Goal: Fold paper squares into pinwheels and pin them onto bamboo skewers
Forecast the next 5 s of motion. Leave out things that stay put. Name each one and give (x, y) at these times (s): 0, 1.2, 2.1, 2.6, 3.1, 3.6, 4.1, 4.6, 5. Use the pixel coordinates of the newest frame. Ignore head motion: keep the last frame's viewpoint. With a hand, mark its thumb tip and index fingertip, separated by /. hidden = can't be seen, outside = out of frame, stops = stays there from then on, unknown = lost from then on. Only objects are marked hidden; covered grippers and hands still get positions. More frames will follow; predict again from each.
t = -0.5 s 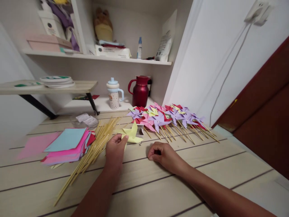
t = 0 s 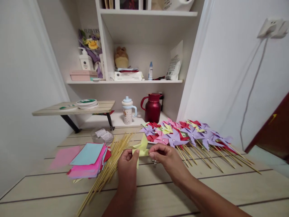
yellow paper pinwheel: (142, 148) (151, 151) (151, 151) (151, 152) (151, 151) (150, 152) (149, 153) (147, 152) (135, 149)
left hand: (140, 149)/(137, 151) (152, 156)/(150, 153) (153, 155)/(150, 152) (154, 156)/(150, 151) (154, 156)/(150, 151) (154, 157)/(150, 149) (152, 155)/(152, 150) (149, 157)/(147, 155) (137, 151)/(133, 153)
right hand: (149, 154)/(150, 154) (154, 157)/(156, 157) (155, 157)/(156, 158) (155, 158)/(155, 158) (155, 157)/(156, 158) (155, 157)/(156, 159) (155, 156)/(155, 159) (157, 154)/(158, 156) (153, 184)/(150, 185)

